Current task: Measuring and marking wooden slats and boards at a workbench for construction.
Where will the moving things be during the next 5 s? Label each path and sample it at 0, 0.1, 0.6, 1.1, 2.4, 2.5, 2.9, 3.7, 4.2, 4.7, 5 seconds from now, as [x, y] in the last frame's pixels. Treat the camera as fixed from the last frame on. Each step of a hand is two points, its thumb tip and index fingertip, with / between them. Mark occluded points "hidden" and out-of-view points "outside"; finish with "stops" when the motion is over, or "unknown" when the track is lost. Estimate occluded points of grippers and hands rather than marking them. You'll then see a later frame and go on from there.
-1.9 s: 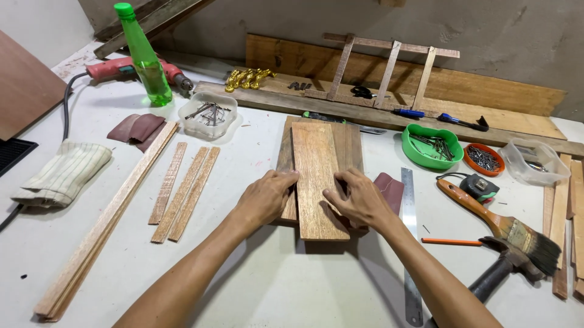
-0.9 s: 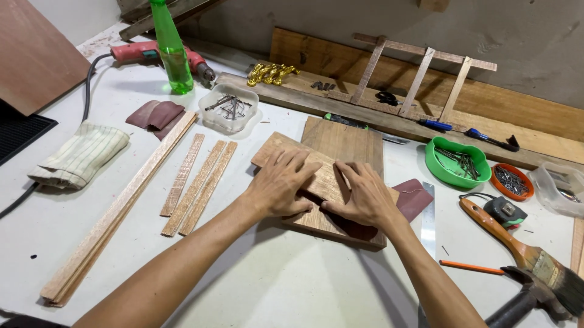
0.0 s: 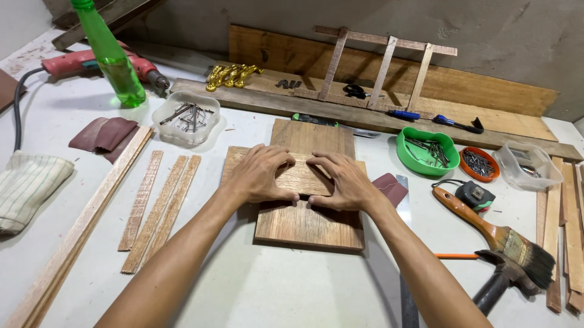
light wooden board: [296, 175] [296, 175] [291, 174] [298, 189] [310, 185] [308, 185] stops
left hand: [297, 203]/[290, 165] [293, 200]/[291, 163] [288, 179]/[285, 165] [303, 200]/[285, 185] [310, 249]/[312, 187] [315, 233]/[312, 188] [325, 230]/[323, 207] [433, 279]/[417, 271] [414, 242]/[404, 244] [412, 246]/[404, 243] [409, 247]/[408, 246]
right hand: [309, 204]/[310, 161] [311, 200]/[311, 160] [320, 172]/[320, 164] [314, 189]/[325, 168] [325, 178]/[327, 159] [323, 178]/[327, 161] [363, 220]/[370, 194] [492, 292]/[489, 274] [444, 258]/[441, 246] [425, 258]/[426, 255] [417, 257]/[424, 255]

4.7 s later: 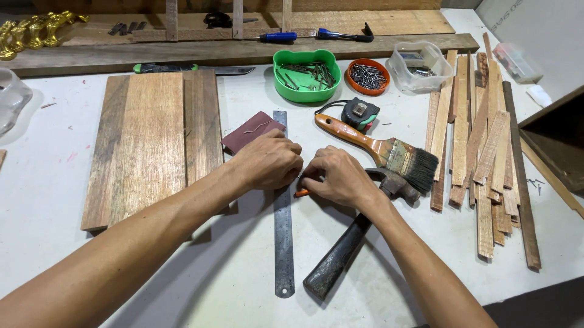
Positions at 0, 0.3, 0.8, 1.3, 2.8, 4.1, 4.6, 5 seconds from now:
folded maroon sandpaper: [251, 132] [251, 132] [251, 132] [263, 131] [118, 122] [113, 125] [120, 157] [167, 194]
left hand: [295, 173]/[287, 172] [290, 176]/[291, 175] [288, 190]/[290, 184] [272, 145]/[257, 116] [148, 132]/[154, 117] [140, 137]/[150, 120] [156, 171]/[164, 149] [171, 194]/[181, 170]
right hand: [307, 182]/[310, 178] [301, 183]/[309, 179] [301, 179]/[304, 177] [289, 152]/[288, 131] [167, 155]/[167, 115] [167, 127]/[167, 118] [183, 137]/[162, 120] [184, 197]/[180, 168]

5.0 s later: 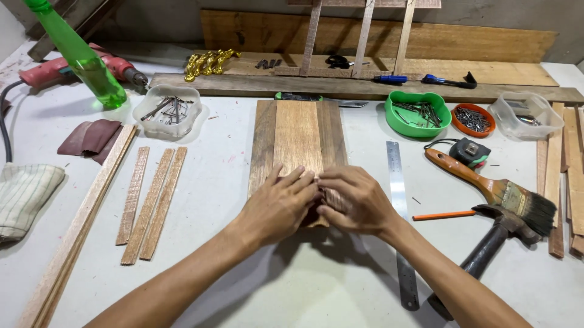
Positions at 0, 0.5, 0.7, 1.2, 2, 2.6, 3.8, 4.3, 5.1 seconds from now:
folded maroon sandpaper: [312, 202] [305, 157] [307, 122] [314, 111] [277, 167] [279, 101] [284, 163] [283, 111] [308, 101]
left hand: [312, 203]/[319, 185] [318, 172]/[322, 154] [316, 136]/[320, 121] [316, 114]/[319, 102] [283, 178]/[286, 160] [289, 107]/[287, 97] [300, 174]/[299, 157] [298, 118]/[299, 108] [309, 106]/[300, 107]
right hand: [322, 208]/[321, 183] [320, 183]/[325, 153] [317, 150]/[325, 117] [321, 114]/[322, 100] [300, 181]/[299, 172] [299, 107]/[294, 94] [311, 174]/[308, 165] [307, 118]/[302, 104] [315, 106]/[319, 107]

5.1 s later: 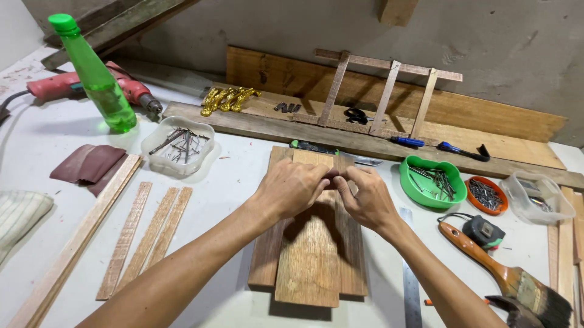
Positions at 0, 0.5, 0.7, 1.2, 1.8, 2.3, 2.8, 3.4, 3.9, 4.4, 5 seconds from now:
folded maroon sandpaper: [328, 175] [314, 239] [313, 232] [320, 183] [321, 178] [322, 169] [321, 181] [320, 163] [318, 183] [356, 237] [447, 271]
left hand: [330, 182]/[319, 180] [329, 259]/[314, 231] [331, 256]/[313, 229] [337, 193]/[319, 179] [336, 183]/[320, 173] [338, 175]/[320, 166] [336, 183]/[318, 178] [335, 163]/[318, 158] [335, 187]/[318, 180] [367, 226]/[357, 220] [466, 269]/[455, 242]
right hand: [335, 181]/[338, 181] [338, 275]/[339, 213] [332, 261]/[343, 198] [328, 224]/[343, 168] [328, 223]/[345, 166] [329, 223]/[345, 165] [330, 223]/[344, 166] [330, 221]/[345, 165] [326, 221]/[348, 165] [382, 298]/[399, 237] [457, 327]/[478, 279]

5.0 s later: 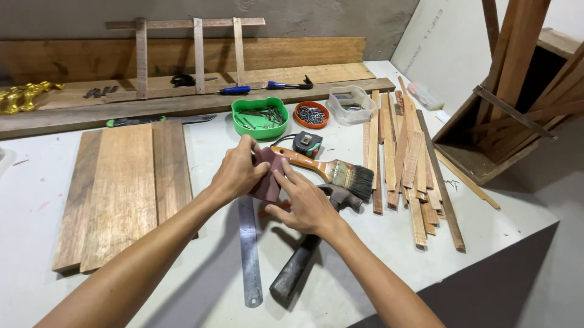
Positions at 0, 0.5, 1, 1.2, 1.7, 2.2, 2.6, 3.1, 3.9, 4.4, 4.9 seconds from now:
long reddish-brown wooden slat: [378, 162] [378, 162] [378, 162] [378, 162] [378, 162] [378, 162] [378, 162] [377, 157] [384, 149] [302, 157] [116, 192]
pale wooden slat: [374, 138] [374, 138] [374, 138] [374, 138] [374, 138] [374, 138] [374, 138] [366, 127] stops
left hand: [267, 165]/[257, 149] [265, 190]/[259, 175] [261, 196]/[256, 179] [261, 206]/[255, 195] [334, 208]/[328, 196] [377, 164]/[371, 158] [372, 159]/[365, 151] [366, 152]/[366, 148] [390, 134]/[382, 139] [313, 149]/[304, 154] [117, 184]/[120, 181]
right hand: [269, 212]/[276, 169] [267, 207]/[272, 175] [274, 207]/[275, 182] [286, 213]/[285, 204] [358, 212]/[361, 199] [390, 166]/[386, 162] [380, 155]/[379, 149] [378, 159]/[383, 148] [386, 154]/[376, 155] [322, 143]/[322, 122] [133, 171]/[121, 138]

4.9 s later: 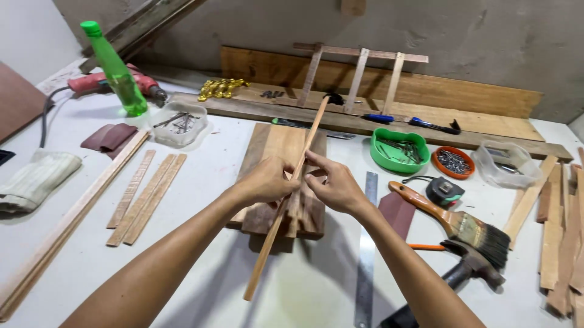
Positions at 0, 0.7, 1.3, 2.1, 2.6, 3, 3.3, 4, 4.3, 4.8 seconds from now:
long reddish-brown wooden slat: [291, 189] [261, 190] [259, 191] [267, 191] [267, 194] [266, 195] [267, 194] [255, 173] [275, 162] [281, 164]
left hand: [298, 184]/[296, 181] [259, 185]/[258, 182] [257, 180]/[255, 175] [266, 181]/[265, 174] [266, 185]/[263, 186] [267, 189]/[265, 183] [271, 187]/[266, 184] [254, 174]/[263, 166] [267, 163]/[274, 159] [266, 164]/[268, 161]
right hand: [309, 178]/[308, 149] [266, 197]/[273, 166] [266, 196]/[273, 168] [271, 187]/[277, 161] [279, 185]/[277, 164] [289, 177]/[294, 163] [296, 174]/[303, 157] [310, 175]/[313, 157] [317, 171]/[316, 163] [310, 173]/[313, 167]

